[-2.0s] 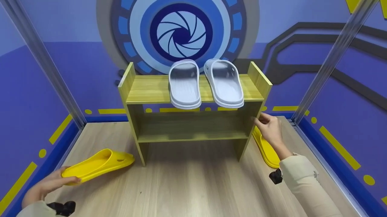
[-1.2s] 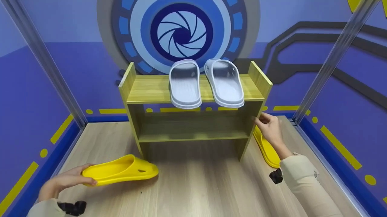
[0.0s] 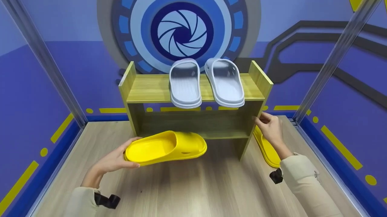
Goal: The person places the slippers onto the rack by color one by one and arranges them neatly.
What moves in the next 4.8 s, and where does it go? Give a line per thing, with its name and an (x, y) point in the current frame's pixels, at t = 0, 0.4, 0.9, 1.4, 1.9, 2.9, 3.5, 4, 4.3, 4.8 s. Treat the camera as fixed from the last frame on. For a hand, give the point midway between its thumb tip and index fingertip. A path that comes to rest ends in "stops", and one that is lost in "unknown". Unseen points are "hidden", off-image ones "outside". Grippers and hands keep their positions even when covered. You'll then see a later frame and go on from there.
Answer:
yellow slipper: (166, 148) (165, 140) (167, 136) (170, 132) (176, 132) (179, 126) stops
left hand: (144, 153) (146, 149) (150, 149) (159, 149) (171, 151) (179, 142) (150, 126) (133, 115) (136, 116) (137, 119)

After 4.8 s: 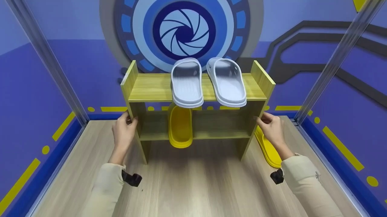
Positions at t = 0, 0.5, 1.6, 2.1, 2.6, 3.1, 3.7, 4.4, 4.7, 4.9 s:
right hand: (256, 117) (256, 118) (277, 144) (276, 155) (277, 158) (281, 159) stops

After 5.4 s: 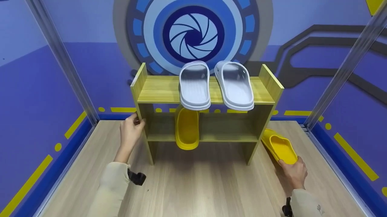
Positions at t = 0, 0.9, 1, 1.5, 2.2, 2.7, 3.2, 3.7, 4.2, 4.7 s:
yellow slipper: (279, 146) (281, 146) (282, 147) (284, 154) (285, 169) (261, 168) (248, 152) (243, 137) (238, 133) (228, 130)
right hand: (291, 160) (297, 155) (298, 156) (302, 159) (307, 167) (287, 167) (276, 156) (267, 151) (257, 149) (244, 149)

